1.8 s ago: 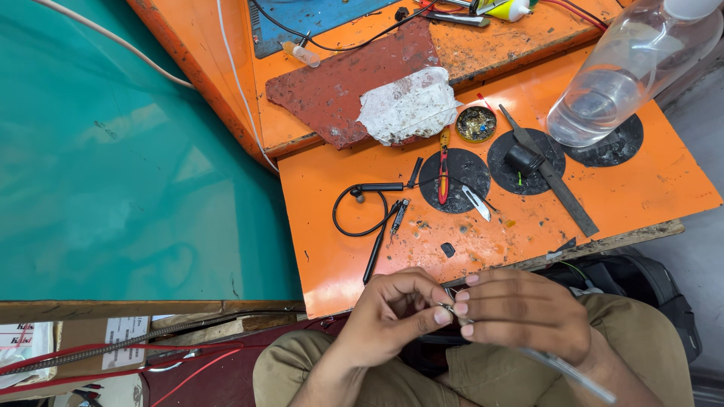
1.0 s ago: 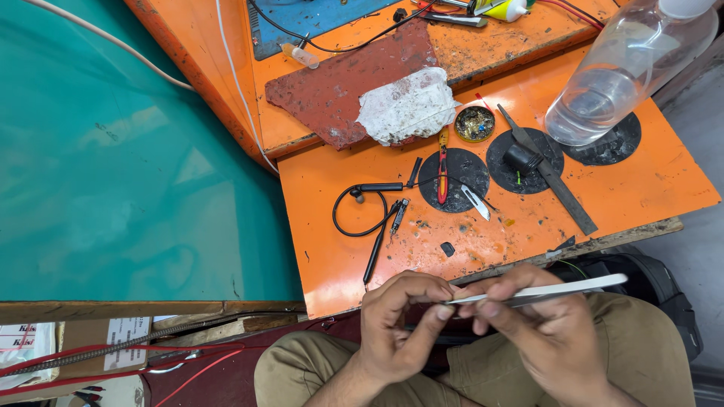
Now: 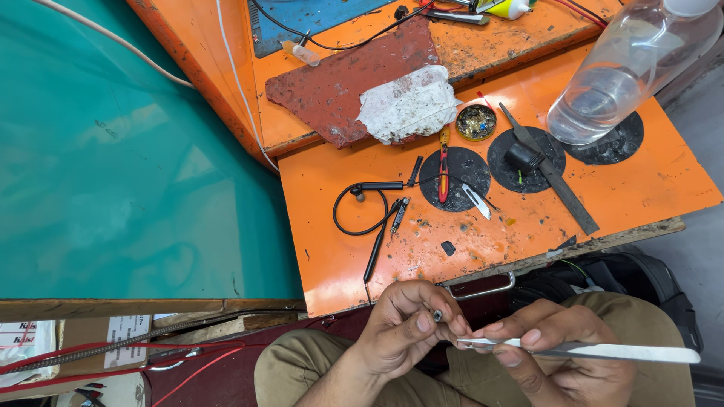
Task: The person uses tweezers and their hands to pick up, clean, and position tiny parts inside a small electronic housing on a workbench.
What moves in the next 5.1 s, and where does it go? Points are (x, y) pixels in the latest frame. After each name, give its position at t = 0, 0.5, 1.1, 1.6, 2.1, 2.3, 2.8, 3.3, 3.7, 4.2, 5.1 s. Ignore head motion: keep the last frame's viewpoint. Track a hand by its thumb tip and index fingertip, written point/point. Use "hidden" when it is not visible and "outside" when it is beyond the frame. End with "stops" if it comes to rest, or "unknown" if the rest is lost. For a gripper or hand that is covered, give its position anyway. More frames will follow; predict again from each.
metal tweezers: (579, 349) (582, 345) (549, 370) (516, 368) (514, 369) (500, 365) (488, 364) (502, 369) (499, 373) (509, 378) (490, 366)
tiny earbud housing: (438, 315) (444, 314) (454, 324) (450, 333) (452, 334) (449, 332) (448, 324) (447, 333) (453, 336) (453, 340) (451, 325)
left hand: (422, 317)/(442, 314) (432, 315)/(448, 312) (451, 329)/(448, 316) (448, 338)/(445, 327) (450, 340)/(445, 329) (448, 336)/(443, 325) (446, 329)/(441, 316) (443, 336)/(438, 327) (449, 339)/(446, 330) (449, 346)/(444, 336) (448, 327)/(444, 317)
right hand: (511, 346)/(527, 332) (509, 338)/(531, 329) (495, 354)/(523, 351) (502, 378)/(521, 369) (504, 384)/(523, 374) (497, 381)/(515, 375) (480, 381)/(491, 375) (500, 386)/(520, 377) (492, 385)/(517, 377) (514, 392)/(528, 385) (480, 371)/(499, 373)

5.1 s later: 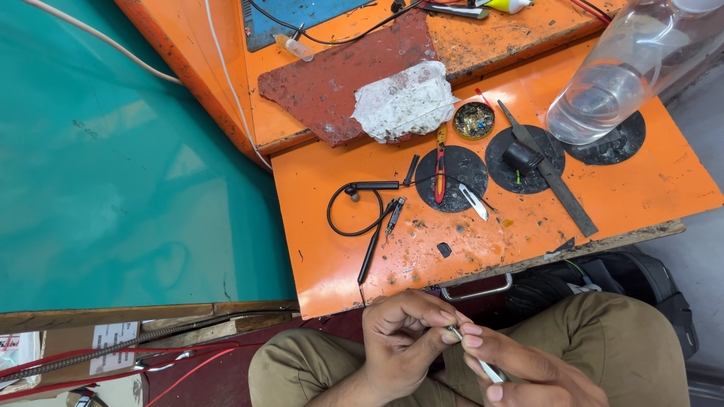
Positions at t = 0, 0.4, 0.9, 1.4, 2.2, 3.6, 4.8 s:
metal tweezers: (491, 372) (516, 376) (589, 347) (587, 359) (563, 329) (560, 325) (575, 330)
tiny earbud housing: (451, 329) (460, 327) (463, 331) (460, 330) (454, 333) (458, 335) (465, 334)
left hand: (448, 331)/(444, 321) (453, 331)/(451, 319) (452, 332)/(463, 324) (448, 327)/(458, 324) (446, 335)/(453, 329) (447, 334)/(454, 328) (455, 331)/(464, 327)
right hand: (480, 377)/(501, 380) (493, 374)/(506, 374) (508, 344)/(533, 335) (498, 344)/(525, 335) (499, 338)/(525, 331) (500, 337)/(526, 328) (503, 343)/(531, 339)

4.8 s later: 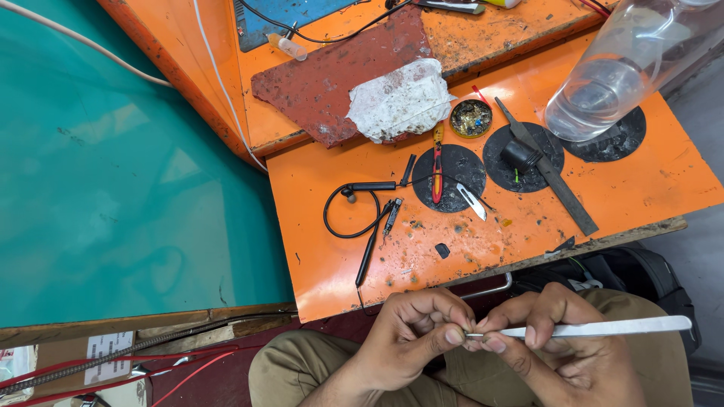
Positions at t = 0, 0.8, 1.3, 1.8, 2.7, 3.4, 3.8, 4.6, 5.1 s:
metal tweezers: (578, 329) (560, 341) (565, 347) hidden hidden (551, 383) (546, 383) (492, 386) (527, 373)
tiny earbud housing: (466, 335) (469, 352) (457, 349) (455, 344) (451, 334) (462, 331) (462, 332) (473, 345) (459, 328)
left hand: (455, 332)/(465, 328) (459, 349)/(467, 348) (441, 341)/(461, 347) (439, 337)/(459, 343) (436, 330)/(451, 331) (453, 334)/(454, 322) (449, 331)/(453, 326) (460, 345)/(462, 346) (443, 326)/(454, 325)
right hand: (505, 343)/(533, 339) (504, 376)/(534, 362) (506, 378)/(538, 361) (519, 390)/(541, 379) (523, 370)/(521, 368) (466, 339)/(477, 327) (465, 336)/(477, 325) (462, 337)/(478, 334) (463, 331)/(480, 318)

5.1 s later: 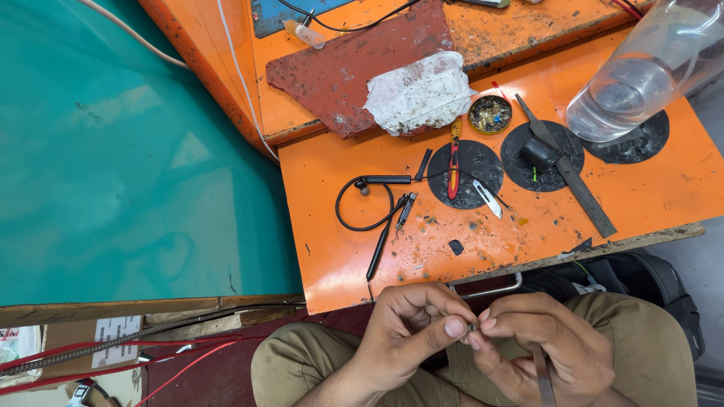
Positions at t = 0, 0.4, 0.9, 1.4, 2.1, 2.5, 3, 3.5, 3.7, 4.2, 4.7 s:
metal tweezers: (542, 375) (556, 384) (549, 382) (553, 378) (531, 381) (510, 386) (487, 382) (516, 378) (527, 374) (558, 355) (590, 335)
tiny earbud housing: (472, 327) (470, 328) (468, 329) (470, 328) (465, 327) (463, 326) (465, 311) (458, 306) (455, 304) (449, 302) (448, 295)
left hand: (456, 324)/(466, 323) (455, 327)/(460, 318) (454, 334)/(457, 316) (455, 331)/(461, 318) (450, 329)/(455, 318) (450, 327)/(453, 318) (454, 316)/(456, 308) (444, 307)/(448, 297) (438, 302)/(449, 296) (434, 299)/(448, 291) (434, 294)/(447, 286)
right hand: (475, 330)/(495, 318) (480, 332)/(488, 315) (478, 334)/(484, 317) (482, 332)/(482, 313) (476, 336)/(478, 312) (464, 324)/(475, 312) (466, 307)/(475, 303) (468, 316)/(473, 296) (474, 317)/(473, 297) (499, 319)/(486, 308) (535, 319)/(532, 306)

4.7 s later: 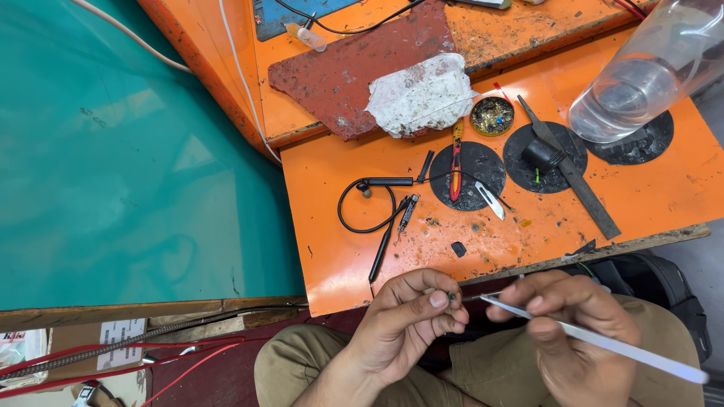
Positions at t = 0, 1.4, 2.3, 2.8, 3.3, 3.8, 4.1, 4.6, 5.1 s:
metal tweezers: (594, 338) (546, 350) (530, 359) (514, 361) (505, 356) (556, 354) (549, 346) (549, 353) (537, 356)
tiny earbud housing: (450, 297) (462, 303) (460, 311) (464, 312) (449, 308) (456, 308) (455, 301) (457, 307) (456, 312)
left hand: (436, 296)/(449, 288) (457, 308)/(456, 294) (450, 318)/(455, 303) (459, 318)/(455, 308) (440, 310)/(447, 299) (438, 300)/(456, 296) (438, 300)/(455, 298) (442, 305)/(458, 300) (444, 308)/(457, 301)
right hand: (538, 322)/(536, 308) (497, 324)/(515, 321) (504, 351)/(527, 350) (491, 348)/(513, 352) (487, 364)/(503, 352) (503, 342)/(523, 337) (496, 332)/(515, 328) (503, 339)/(523, 338) (497, 342)/(514, 343)

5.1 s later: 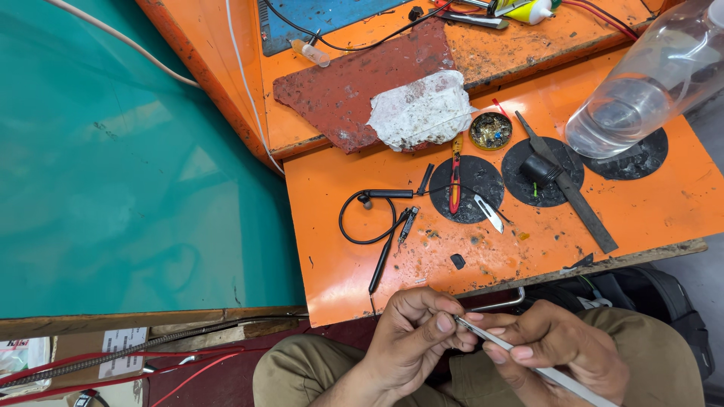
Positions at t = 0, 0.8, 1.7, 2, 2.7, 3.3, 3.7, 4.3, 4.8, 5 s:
metal tweezers: (536, 364) (508, 357) (498, 359) (483, 362) (505, 362) (546, 321) (470, 259) (476, 243) stops
tiny earbud housing: (456, 320) (457, 316) (462, 321) (458, 321) (456, 323) (426, 281) (403, 255) (408, 226) (424, 213) (421, 209)
black neckband earphones: (370, 218) (370, 218) (370, 218) (370, 218) (370, 218) (370, 218) (370, 218) (370, 218) (394, 208) (391, 206)
left hand: (444, 317)/(457, 309) (446, 321)/(451, 311) (458, 330)/(455, 317) (457, 329)/(454, 318) (447, 330)/(453, 316) (422, 284)/(420, 274) (402, 261)/(395, 247) (406, 233)/(403, 227) (424, 218)/(420, 213) (421, 213)/(416, 209)
right hand: (496, 350)/(514, 351) (496, 369)/(514, 369) (497, 371)/(518, 369) (483, 385)/(499, 383) (494, 379)/(522, 372) (517, 298)/(533, 280) (474, 265)/(471, 249) (500, 195)/(504, 193) (484, 177)/(491, 163) (474, 169)/(481, 164)

